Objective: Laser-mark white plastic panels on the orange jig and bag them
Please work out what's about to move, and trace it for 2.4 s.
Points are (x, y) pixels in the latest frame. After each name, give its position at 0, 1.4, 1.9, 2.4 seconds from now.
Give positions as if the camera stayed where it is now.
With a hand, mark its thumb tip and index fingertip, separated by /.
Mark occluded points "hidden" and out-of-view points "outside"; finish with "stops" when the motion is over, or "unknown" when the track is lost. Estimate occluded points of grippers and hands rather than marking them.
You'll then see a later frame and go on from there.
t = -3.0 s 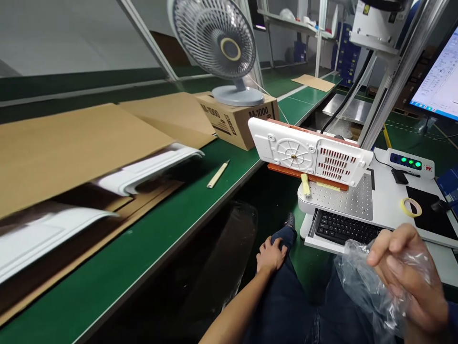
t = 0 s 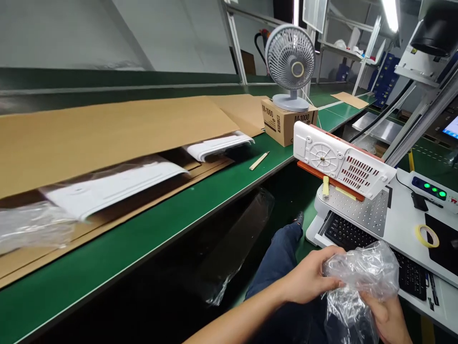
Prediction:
clear plastic bag: (358, 287) (368, 198) stops
left hand: (346, 291)/(347, 260) (308, 152)/(299, 145) stops
right hand: (360, 283)/(362, 265) (371, 193)/(374, 192) (372, 192)/(375, 191) (373, 194)/(374, 195)

